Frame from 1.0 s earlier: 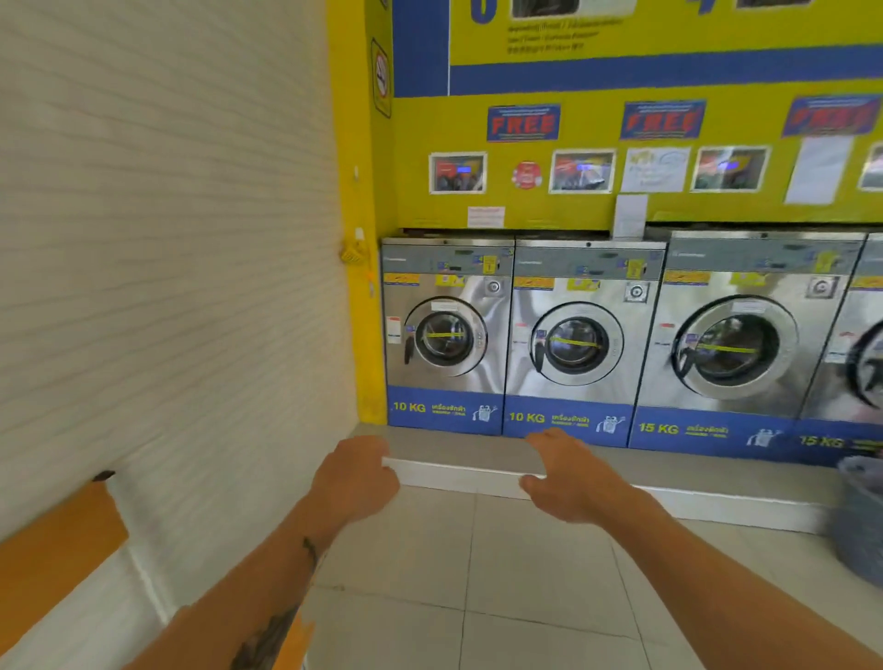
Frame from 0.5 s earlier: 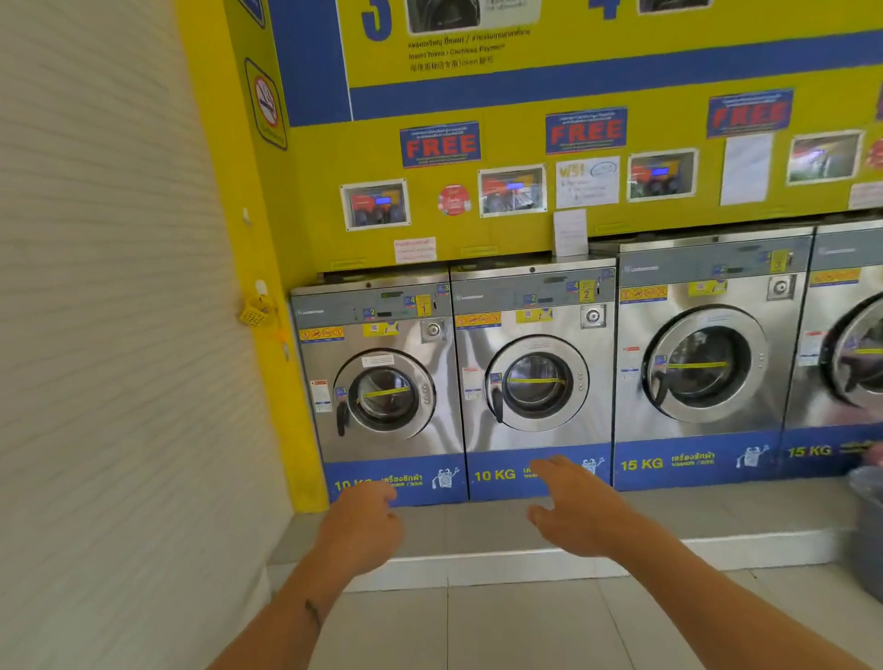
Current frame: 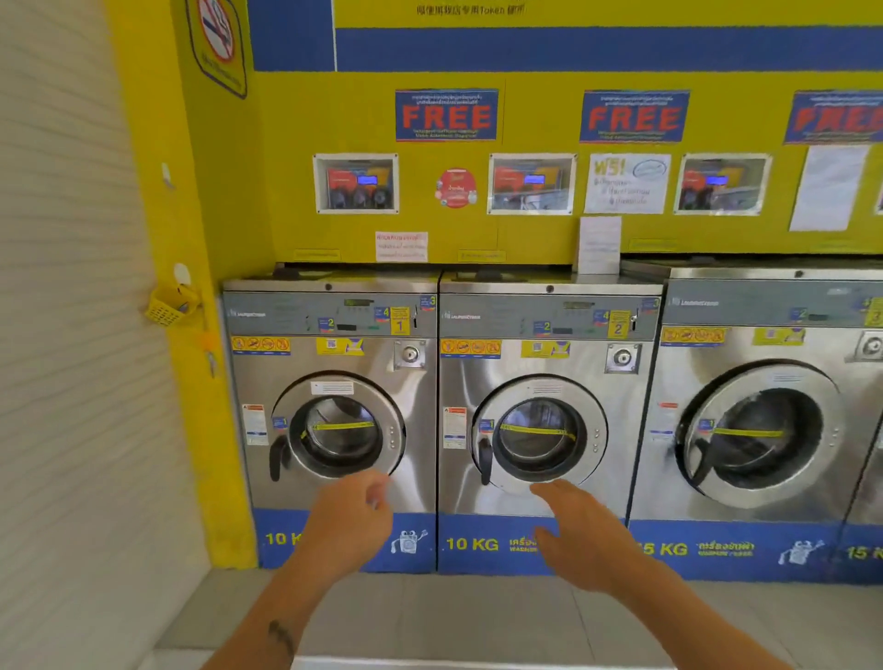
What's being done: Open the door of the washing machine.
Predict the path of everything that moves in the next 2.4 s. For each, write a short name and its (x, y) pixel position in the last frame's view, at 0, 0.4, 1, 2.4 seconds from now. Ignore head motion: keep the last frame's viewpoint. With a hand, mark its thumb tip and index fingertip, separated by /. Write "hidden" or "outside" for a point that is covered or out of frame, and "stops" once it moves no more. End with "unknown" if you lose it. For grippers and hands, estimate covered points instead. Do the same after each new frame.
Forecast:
round steel washing machine door with glass window: (539, 434) (539, 434) (543, 428) (617, 480)
left hand: (380, 496)/(392, 492) (456, 412)/(462, 411) (511, 396)/(508, 375) (603, 435)/(636, 423)
right hand: (533, 516)/(531, 475) (535, 415)/(534, 398) (533, 400)/(527, 373) (626, 478)/(651, 452)

